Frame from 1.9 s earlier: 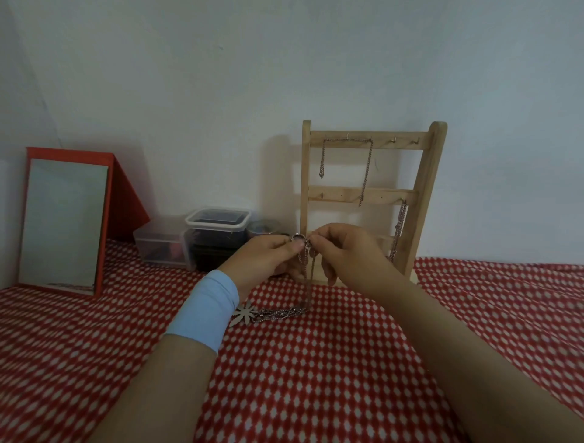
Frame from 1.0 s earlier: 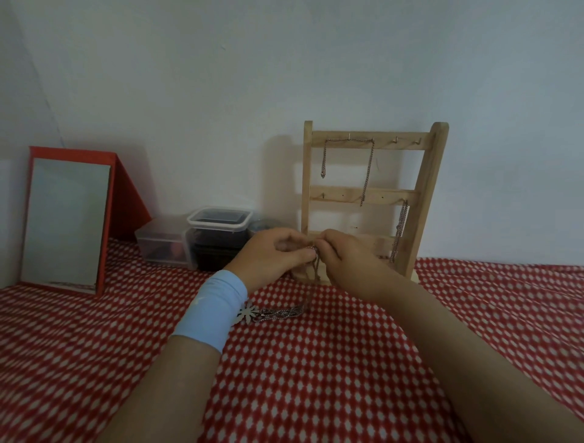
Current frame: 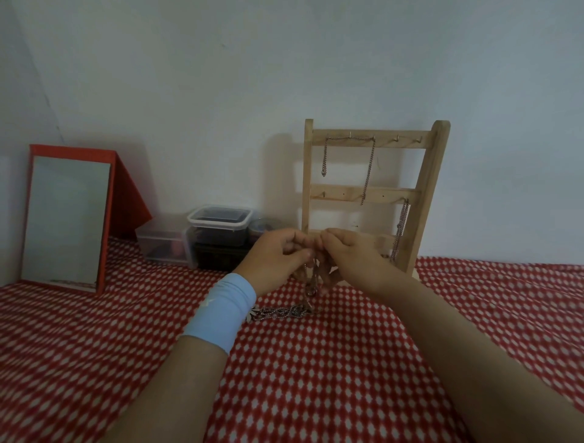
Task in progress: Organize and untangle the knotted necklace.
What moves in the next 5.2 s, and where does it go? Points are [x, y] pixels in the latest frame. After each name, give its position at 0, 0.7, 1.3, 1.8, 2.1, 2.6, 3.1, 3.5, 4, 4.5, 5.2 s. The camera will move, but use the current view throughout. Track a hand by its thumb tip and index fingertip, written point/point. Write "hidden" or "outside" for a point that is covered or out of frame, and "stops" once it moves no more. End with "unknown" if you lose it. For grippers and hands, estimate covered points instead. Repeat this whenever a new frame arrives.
silver chain necklace with leaf pendant: [276, 312] [277, 314] [240, 328] [231, 266] [232, 314] [225, 309] [274, 272] [275, 269] [271, 269] [244, 281] [228, 250]
silver chain necklace with ring pendant: [312, 287] [338, 309] [255, 323] [324, 315] [322, 305] [319, 302] [321, 296] [302, 299] [301, 300] [283, 306] [305, 291]
left hand: [312, 251]/[318, 248] [265, 311]/[274, 297] [247, 335]/[247, 323] [194, 251]/[194, 256] [189, 303]/[188, 286] [287, 269]/[284, 277] [264, 263]/[260, 272] [278, 255]/[271, 273] [274, 253]/[268, 264] [275, 227]/[269, 249] [223, 217]/[219, 238]
right hand: [321, 235]/[317, 255] [314, 277]/[310, 281] [258, 323]/[248, 306] [273, 291]/[294, 312] [300, 269]/[307, 301] [283, 278]/[294, 298] [297, 283]/[297, 290] [294, 292]/[291, 285] [289, 275]/[287, 287] [279, 263]/[269, 255] [285, 266]/[282, 282]

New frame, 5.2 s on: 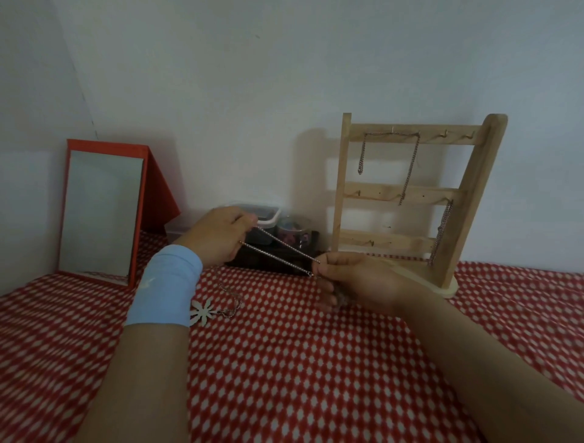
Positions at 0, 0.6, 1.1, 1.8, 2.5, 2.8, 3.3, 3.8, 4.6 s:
silver chain necklace with leaf pendant: [260, 248] [285, 299] [278, 289] [206, 313] [285, 303] [283, 301] [283, 298] stops
silver chain necklace with ring pendant: [339, 295] [343, 288] [353, 287] [353, 279] [339, 307] stops
left hand: [255, 215]/[251, 236] [312, 272]/[320, 281] [313, 264]/[296, 290] [346, 287]/[341, 283] [318, 264]/[320, 268] [320, 268]/[321, 264] [308, 252]/[313, 254] [315, 247]/[320, 255] [317, 247]/[319, 248]
right hand: [318, 268]/[316, 284] [320, 266]/[317, 284] [326, 272]/[336, 289] [337, 262]/[335, 279] [323, 264]/[318, 275] [323, 257]/[321, 275] [323, 254]/[315, 257] [320, 254]/[316, 250] [324, 250]/[320, 250]

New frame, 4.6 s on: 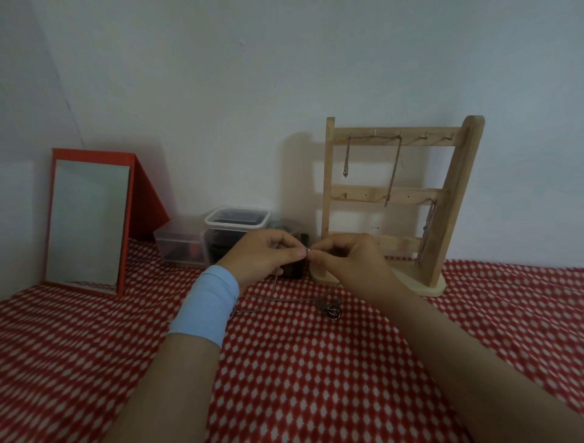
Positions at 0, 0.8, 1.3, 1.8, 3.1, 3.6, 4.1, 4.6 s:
silver chain necklace with leaf pendant: [272, 298] [275, 302] [277, 303] [279, 302] [212, 320] [258, 317] [259, 320] [241, 308]
silver chain necklace with ring pendant: [328, 308] [328, 308] [328, 308] [328, 308] [338, 318] [333, 309] [328, 311] [338, 311]
left hand: [305, 250]/[307, 252] [306, 247]/[310, 252] [307, 249]/[311, 255] [313, 242]/[318, 248] [307, 297]/[309, 302] [294, 246]/[302, 250] [303, 238]/[311, 243] [263, 232]/[269, 237]
right hand: [311, 253]/[308, 253] [313, 248]/[307, 244] [313, 252]/[304, 245] [320, 241]/[317, 234] [311, 299]/[307, 292] [316, 281]/[319, 289] [312, 275]/[302, 278] [320, 286]/[326, 301]

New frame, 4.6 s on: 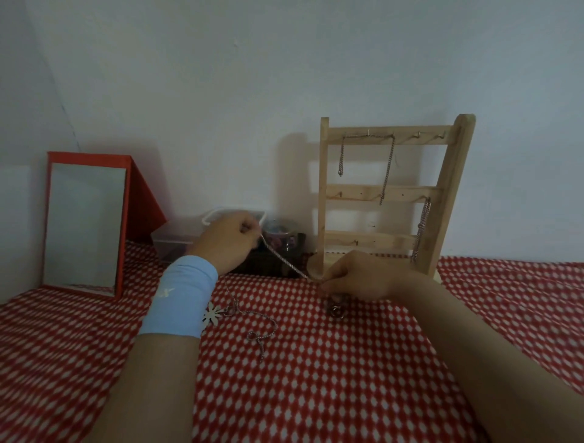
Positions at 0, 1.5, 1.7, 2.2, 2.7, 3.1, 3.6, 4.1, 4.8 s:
silver chain necklace with leaf pendant: [239, 307] [263, 321] [261, 321] [261, 318] [260, 314] [258, 316] [296, 308] [277, 311] [274, 311]
silver chain necklace with ring pendant: [335, 308] [328, 297] [324, 284] [328, 293] [347, 308] stops
left hand: [260, 232]/[266, 237] [308, 276]/[313, 281] [306, 267]/[311, 277] [306, 271]/[312, 284] [304, 262]/[301, 282] [296, 260]/[299, 269] [277, 355]/[282, 349] [302, 255]/[312, 250] [301, 257]/[306, 256]
right hand: [318, 284]/[324, 299] [318, 271]/[316, 280] [320, 254]/[318, 268] [328, 287]/[333, 279] [303, 276]/[301, 275] [302, 258]/[296, 260] [302, 256]/[303, 262] [317, 251]/[304, 244] [306, 257]/[305, 249]

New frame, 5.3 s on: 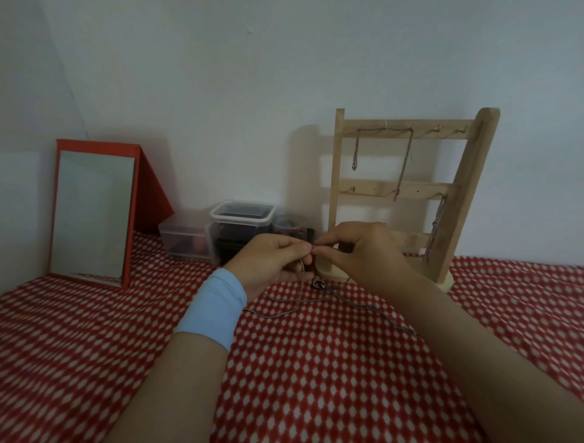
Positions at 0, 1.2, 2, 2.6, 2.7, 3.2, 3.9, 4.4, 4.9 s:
left hand: [310, 248]/[317, 255] [307, 246]/[312, 238] [309, 247]/[315, 238] [308, 242]/[314, 237] [308, 240]/[314, 235] [311, 240]/[312, 231] [307, 236]/[313, 232] [311, 236]/[317, 233] [314, 238]/[320, 232]
right hand: [315, 249]/[313, 243] [320, 240]/[313, 237] [323, 236]/[318, 235] [326, 234]/[319, 234] [325, 236]/[318, 236] [321, 236]/[313, 236] [324, 233]/[316, 231] [322, 232]/[315, 231] [324, 230]/[319, 227]

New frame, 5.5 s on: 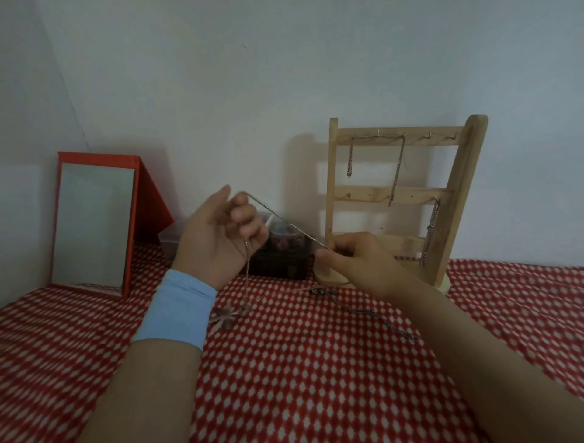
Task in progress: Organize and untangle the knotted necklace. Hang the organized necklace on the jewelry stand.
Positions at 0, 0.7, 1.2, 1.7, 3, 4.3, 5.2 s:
silver chain necklace with leaf pendant: [248, 256] [286, 288] [296, 272] [361, 258] [431, 262] [435, 183] [408, 214]
left hand: [234, 186]/[243, 202] [313, 248]/[309, 259] [290, 179]/[296, 199] [333, 149]/[346, 158] [445, 140]/[416, 91] [386, 121]/[392, 130] [391, 185]/[385, 197]
right hand: [317, 249]/[324, 268] [319, 252]/[319, 247] [335, 194]/[332, 225] [391, 140]/[378, 175] [433, 185]/[420, 194] [469, 124]/[472, 134] [420, 183]/[415, 191]

